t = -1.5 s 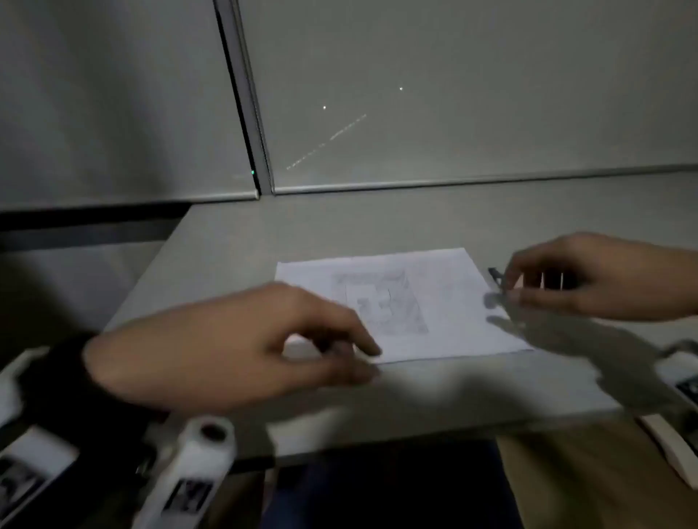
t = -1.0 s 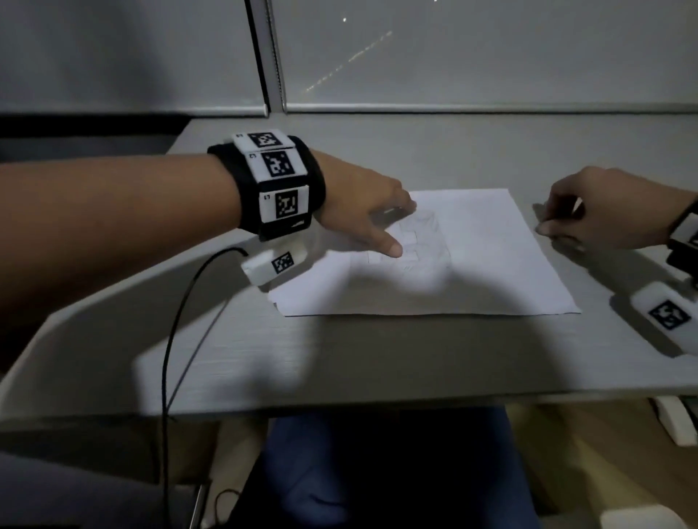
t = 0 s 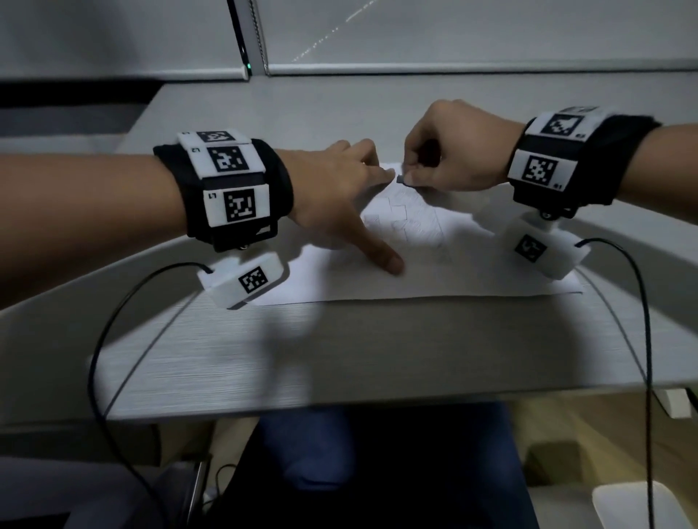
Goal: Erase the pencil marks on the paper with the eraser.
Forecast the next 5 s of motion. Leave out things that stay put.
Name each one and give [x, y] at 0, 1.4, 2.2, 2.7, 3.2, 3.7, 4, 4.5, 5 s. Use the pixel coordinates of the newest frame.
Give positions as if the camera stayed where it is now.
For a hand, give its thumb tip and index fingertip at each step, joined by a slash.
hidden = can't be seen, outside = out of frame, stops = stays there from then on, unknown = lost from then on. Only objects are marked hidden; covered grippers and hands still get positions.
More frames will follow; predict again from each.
small dark eraser: [401, 179] [389, 211] [414, 178] [420, 175] [421, 180] [424, 182] [424, 211] [414, 213] [405, 209]
left hand: [406, 270]/[383, 195] [408, 278]/[385, 197] [410, 276]/[412, 181] [411, 278]/[406, 180] [413, 279]/[417, 177] [416, 280]/[418, 172] [424, 286]/[423, 182] [424, 284]/[422, 186] [424, 282]/[418, 191]
right hand: [406, 177]/[415, 181] [399, 206]/[404, 213] [424, 173]/[431, 188] [425, 174]/[439, 187] [426, 180]/[437, 190] [428, 182]/[439, 191] [431, 210]/[437, 219] [423, 211]/[429, 221] [417, 208]/[427, 218]

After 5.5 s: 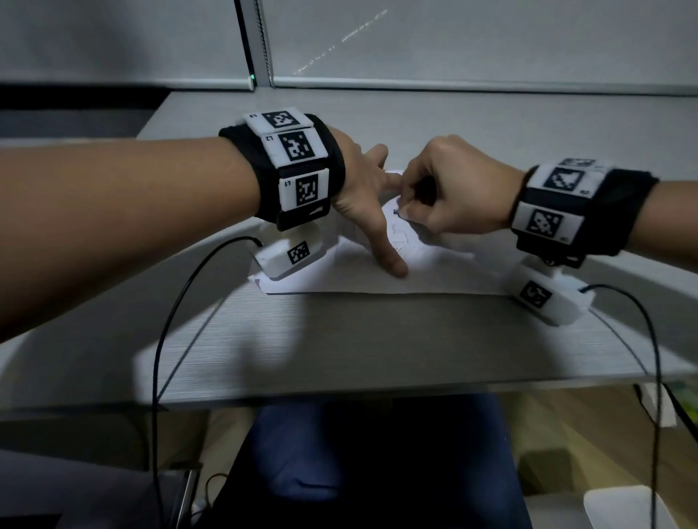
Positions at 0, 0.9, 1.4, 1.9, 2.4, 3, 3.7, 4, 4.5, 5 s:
white paper sheet with pencil drawing: [412, 228] [413, 226] [403, 235] [406, 234] [406, 234] [406, 234] [406, 234] [400, 233] [393, 224] [393, 224]
small dark eraser: [398, 212] [412, 196] [416, 192] [400, 188] [395, 186] [385, 197] [395, 217] [420, 185] [409, 192] [403, 193]
left hand: [420, 277]/[413, 197] [414, 278]/[415, 188] [406, 254]/[362, 187] [395, 253]/[406, 174] [403, 258]/[401, 171] [401, 257]/[395, 178] [402, 260]/[399, 178] [405, 255]/[401, 176] [415, 262]/[413, 176] [416, 260]/[408, 174]
right hand: [411, 208]/[415, 219] [420, 192]/[428, 207] [421, 187]/[428, 191] [404, 186]/[415, 191] [399, 185]/[409, 191] [393, 193]/[398, 200] [403, 212]/[408, 216] [422, 184]/[432, 187] [413, 189]/[424, 193] [409, 190]/[419, 193]

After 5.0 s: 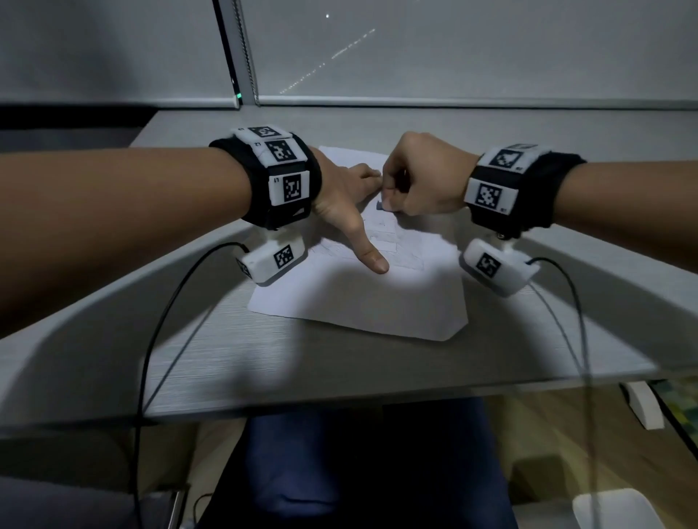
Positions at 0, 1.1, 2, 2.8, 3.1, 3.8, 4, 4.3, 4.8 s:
small dark eraser: [381, 206] [400, 202] [412, 213] [419, 209] [419, 213] [416, 211] [407, 240] [402, 208] [399, 205]
left hand: [391, 271]/[386, 188] [391, 277]/[408, 194] [389, 278]/[412, 195] [394, 279]/[414, 189] [397, 278]/[416, 183] [397, 278]/[414, 191] [387, 272]/[404, 200] stops
right hand: [386, 203]/[396, 205] [406, 201]/[415, 203] [420, 210]/[428, 213] [426, 205]/[432, 210] [428, 208]/[438, 214] [422, 210]/[430, 213] [415, 235]/[429, 240] [412, 212]/[415, 212] [405, 204]/[412, 206]

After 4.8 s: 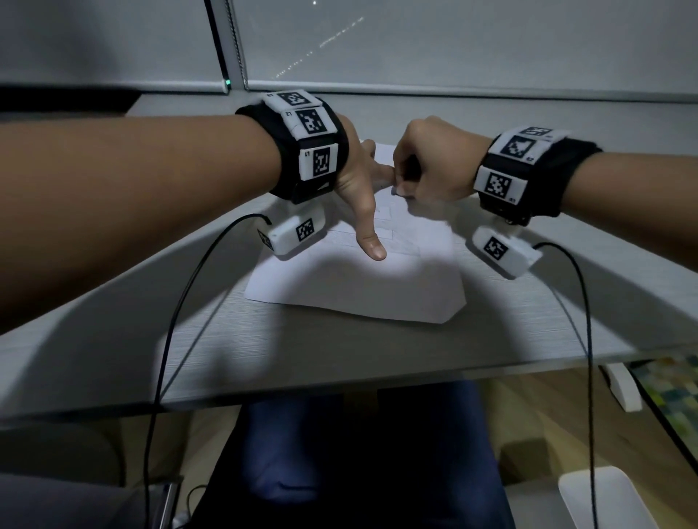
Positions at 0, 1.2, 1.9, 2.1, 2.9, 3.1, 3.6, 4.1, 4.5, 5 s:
small dark eraser: [395, 192] [380, 220] [391, 208] [404, 190] [379, 187] [379, 188] [377, 194] [372, 190] [373, 204] [386, 211]
left hand: [396, 264]/[404, 187] [391, 261]/[390, 198] [393, 267]/[400, 196] [400, 259]/[397, 167] [367, 261]/[381, 185] [369, 265]/[381, 187] [364, 268]/[377, 191] [368, 269]/[375, 190] [367, 273]/[381, 190] [367, 270]/[394, 190]
right hand: [401, 191]/[408, 193] [390, 215]/[399, 217] [397, 207]/[411, 209] [409, 191]/[420, 191] [383, 186]/[392, 187] [385, 185]/[392, 190] [384, 191]/[391, 197] [377, 185]/[386, 193] [379, 198]/[391, 205] [394, 203]/[402, 210]

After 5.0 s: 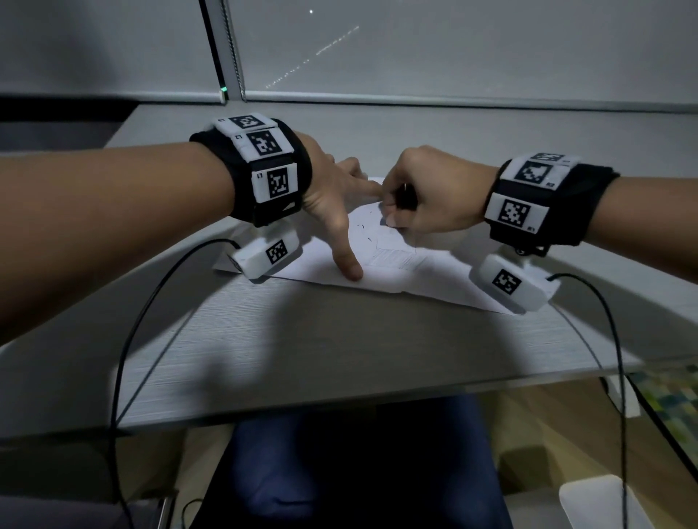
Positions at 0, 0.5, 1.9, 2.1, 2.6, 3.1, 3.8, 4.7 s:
white paper sheet with pencil drawing: [375, 237] [375, 237] [375, 237] [375, 237] [375, 237] [388, 241] [408, 238] [403, 239]
small dark eraser: [384, 221] [386, 227] [370, 236] [371, 234] [372, 247] [404, 214] [370, 198] [372, 239]
left hand: [365, 283]/[391, 200] [362, 283]/[392, 206] [360, 277]/[377, 208] [361, 281]/[380, 209] [360, 283]/[377, 225] [346, 261]/[376, 176] [353, 282]/[351, 182] [354, 281]/[344, 177]
right hand: [392, 214]/[399, 220] [396, 221]/[402, 225] [378, 229]/[386, 233] [376, 229]/[387, 231] [377, 242]/[387, 244] [409, 208]/[418, 214] [372, 196]/[384, 198] [379, 232]/[384, 237]

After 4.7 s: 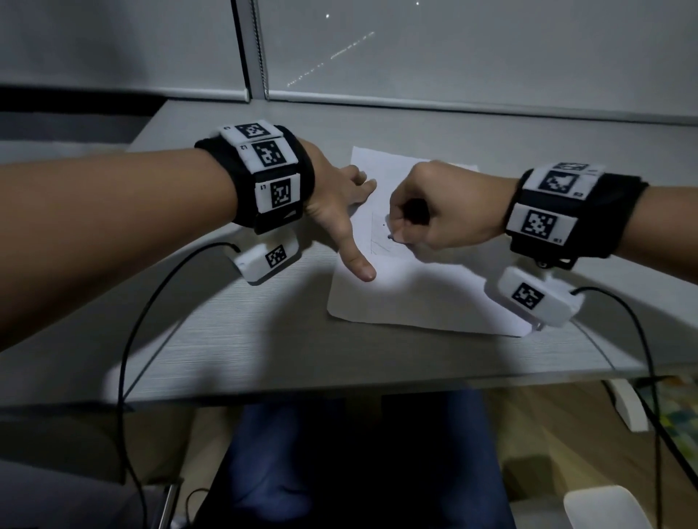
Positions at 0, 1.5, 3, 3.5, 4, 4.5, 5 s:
white paper sheet with pencil drawing: [423, 236] [423, 236] [423, 236] [423, 236] [423, 236] [402, 223] [443, 234]
small dark eraser: [392, 237] [378, 207] [371, 196] [374, 200] [391, 210] [427, 198] [401, 202]
left hand: [374, 275]/[365, 176] [379, 274]/[371, 180] [380, 278]/[371, 184] [379, 278]/[373, 182] [375, 276]/[369, 180] [336, 223]/[370, 183] [370, 250]/[352, 203]
right hand: [398, 230]/[403, 235] [384, 201]/[390, 206] [378, 191]/[385, 194] [378, 196]/[386, 199] [393, 209]/[404, 212] [434, 197]/[444, 202] [406, 202]/[414, 204]

